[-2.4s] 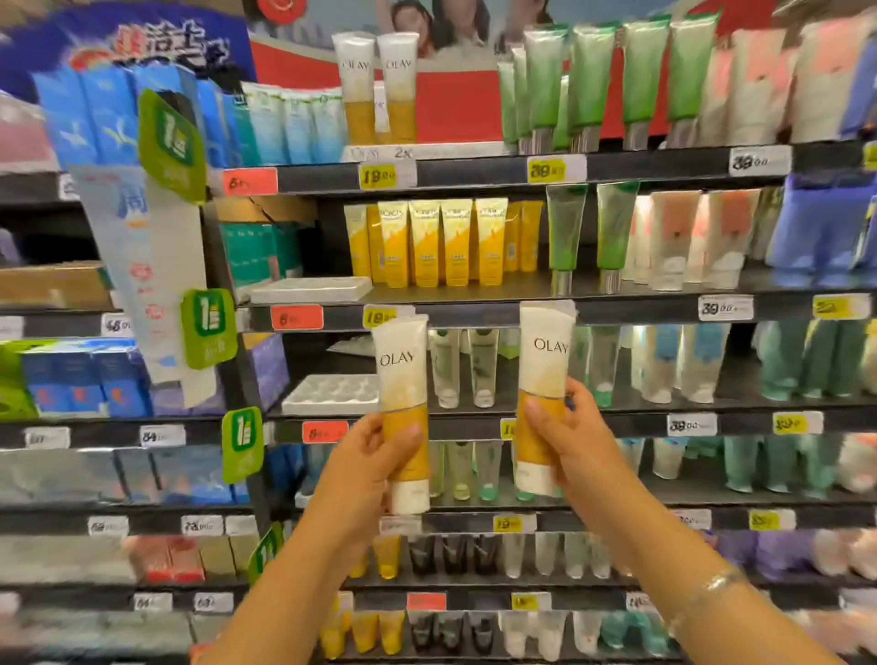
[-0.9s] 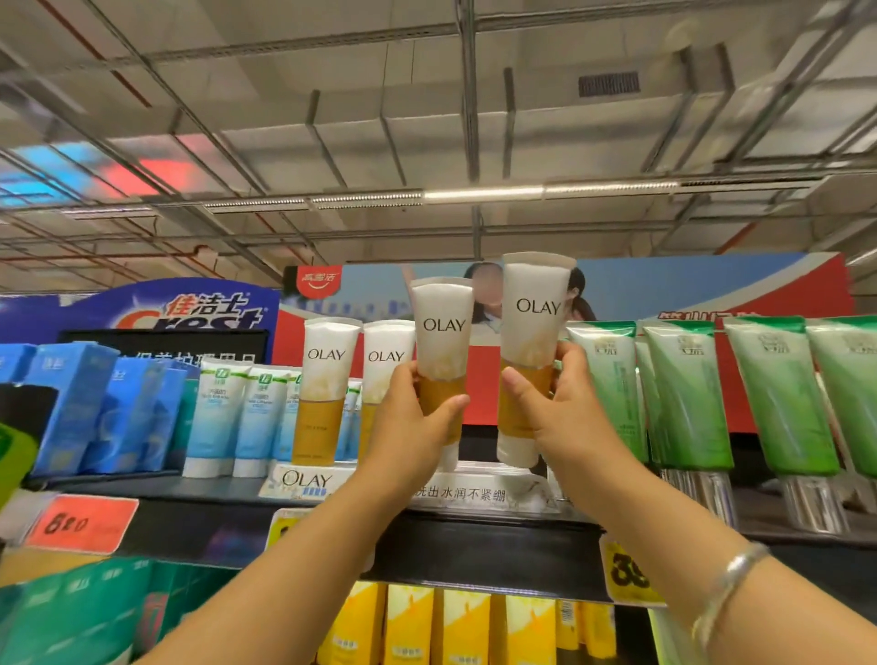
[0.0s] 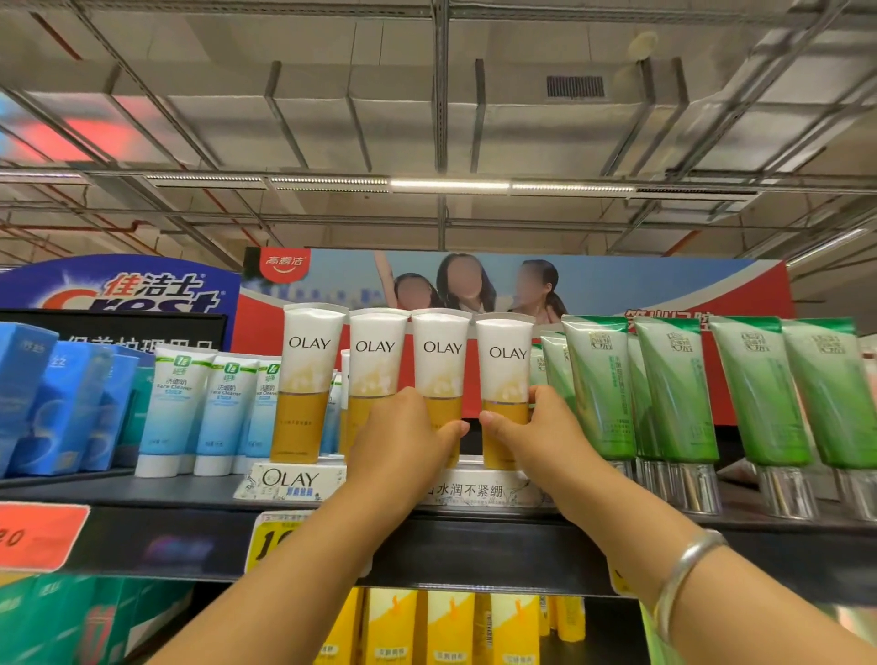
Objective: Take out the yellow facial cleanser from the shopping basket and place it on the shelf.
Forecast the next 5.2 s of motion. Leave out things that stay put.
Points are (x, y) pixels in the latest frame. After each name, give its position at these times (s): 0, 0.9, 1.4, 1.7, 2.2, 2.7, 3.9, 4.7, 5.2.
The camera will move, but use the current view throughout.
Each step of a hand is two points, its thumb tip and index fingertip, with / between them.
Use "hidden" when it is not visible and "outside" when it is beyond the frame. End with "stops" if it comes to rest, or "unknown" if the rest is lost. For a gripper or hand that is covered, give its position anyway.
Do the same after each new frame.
left hand: (465, 413)/(429, 411) outside unknown
right hand: (478, 405)/(503, 390) outside unknown

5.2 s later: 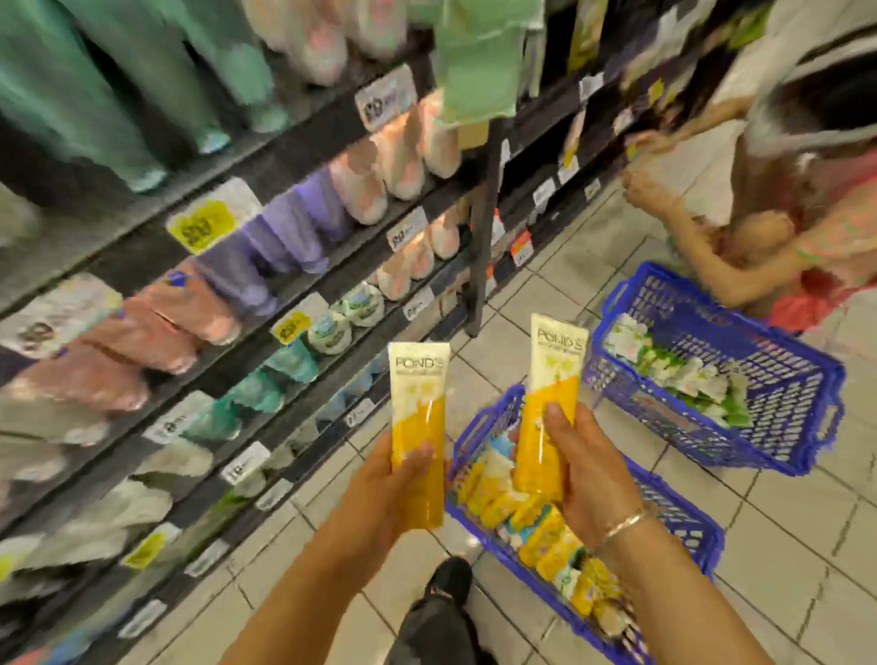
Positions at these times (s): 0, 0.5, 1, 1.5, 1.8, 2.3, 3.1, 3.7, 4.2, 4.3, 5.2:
yellow Pond's cleanser tube: (550, 407) outside hidden hidden hidden hidden hidden hidden hidden hidden hidden

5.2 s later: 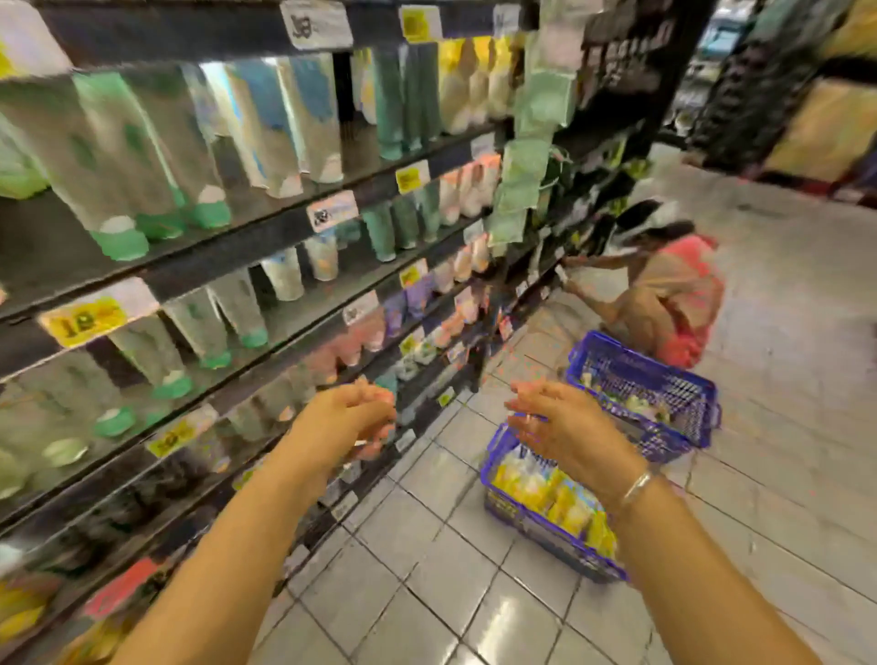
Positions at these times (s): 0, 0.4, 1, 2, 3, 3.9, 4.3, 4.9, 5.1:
yellow Pond's cleanser tube: hidden hidden (595, 413) (550, 490) (543, 461) (520, 319) (492, 294) (305, 285) (103, 267)
yellow Pond's cleanser tube: hidden hidden (608, 444) (575, 519) (586, 481) (576, 325) (567, 274) (421, 237) (305, 210)
left hand: (390, 399)/(393, 400) (566, 415)/(572, 414) (563, 411)/(563, 414) (545, 501)/(542, 497) (545, 470)/(545, 473) (511, 317)/(529, 334) (488, 295)/(489, 304) (337, 292)/(299, 299) (160, 287)/(126, 278)
right hand: (514, 393)/(507, 388) (669, 462)/(666, 458) (643, 467)/(642, 465) (572, 526)/(572, 524) (583, 484)/(582, 481) (577, 320)/(566, 326) (565, 260)/(550, 267) (414, 223)/(404, 231) (292, 197)/(274, 198)

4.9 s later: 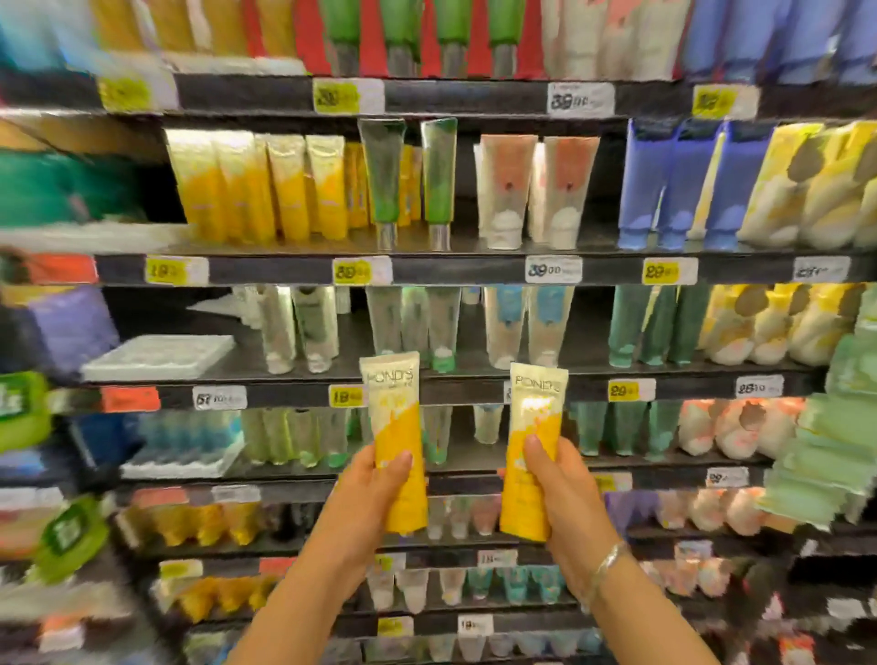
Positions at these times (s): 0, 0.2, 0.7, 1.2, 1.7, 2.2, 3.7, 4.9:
yellow Pond's cleanser tube: (396, 441) (310, 387) (188, 231) (258, 187) (280, 195) (285, 197) (269, 180) hidden
yellow Pond's cleanser tube: (532, 451) (440, 393) (319, 260) (333, 198) (341, 199) (340, 199) (323, 190) hidden
left hand: (416, 457)/(411, 448) (323, 406)/(336, 391) (194, 239)/(227, 240) (268, 183)/(273, 184) (292, 199)/(285, 192) (301, 216)/(284, 212) (283, 210)/(276, 204) outside
right hand: (523, 438)/(516, 439) (428, 384)/(425, 380) (304, 251)/(300, 247) (314, 179)/(327, 175) (324, 191)/(339, 182) (319, 210)/(351, 196) (328, 213)/(350, 202) outside

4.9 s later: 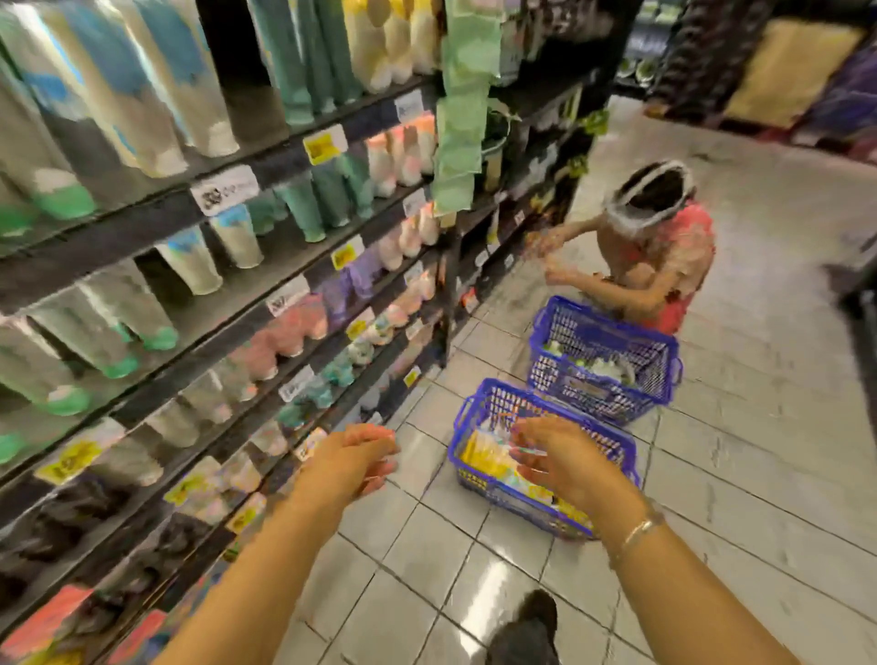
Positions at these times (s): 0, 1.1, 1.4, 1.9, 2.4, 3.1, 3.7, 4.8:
yellow Pond's cleanser tube: hidden (552, 451) (545, 479) (545, 487) (527, 473) (485, 382) (420, 369) hidden
yellow Pond's cleanser tube: hidden (568, 494) (568, 494) (566, 498) (567, 484) (538, 374) (500, 317) outside
left hand: (395, 439)/(396, 437) (531, 461)/(534, 460) (539, 490)/(531, 489) (541, 498)/(528, 488) (533, 479)/(532, 475) (489, 383)/(494, 384) (421, 355)/(423, 365) unknown
right hand: (514, 427)/(510, 429) (581, 490)/(578, 487) (568, 503)/(566, 507) (558, 503)/(567, 508) (560, 485)/(563, 488) (534, 374)/(529, 374) (495, 315)/(485, 328) outside

